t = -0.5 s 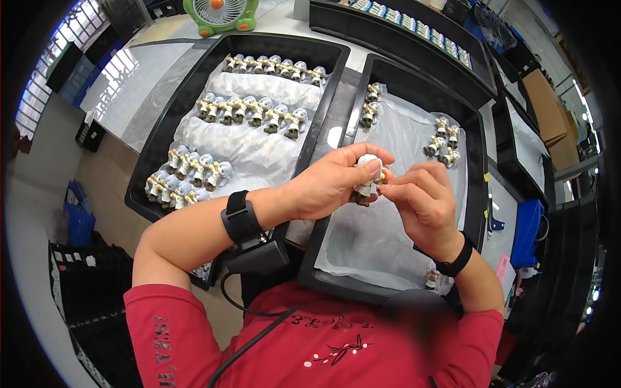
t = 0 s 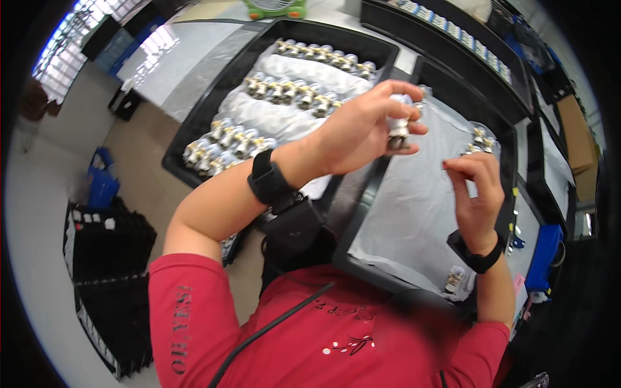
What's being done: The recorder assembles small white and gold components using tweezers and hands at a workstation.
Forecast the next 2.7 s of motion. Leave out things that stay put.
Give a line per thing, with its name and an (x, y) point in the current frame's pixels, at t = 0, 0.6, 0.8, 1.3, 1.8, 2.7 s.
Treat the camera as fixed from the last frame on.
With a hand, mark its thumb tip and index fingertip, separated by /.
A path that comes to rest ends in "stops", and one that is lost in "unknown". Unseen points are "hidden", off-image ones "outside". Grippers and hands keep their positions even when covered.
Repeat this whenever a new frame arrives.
white and gold figurine: (399, 122) (303, 199) (303, 196) (301, 208) stops
small red tool: (444, 165) (451, 154) (452, 151) hidden hidden hidden
left hand: (407, 105)/(420, 96) (320, 205)/(311, 172) (307, 208)/(305, 179) (300, 210)/(309, 191) (302, 208)/(318, 184) (221, 161)/(235, 150)
right hand: (449, 171)/(452, 166) (454, 160)/(455, 151) (457, 157)/(457, 147) unknown

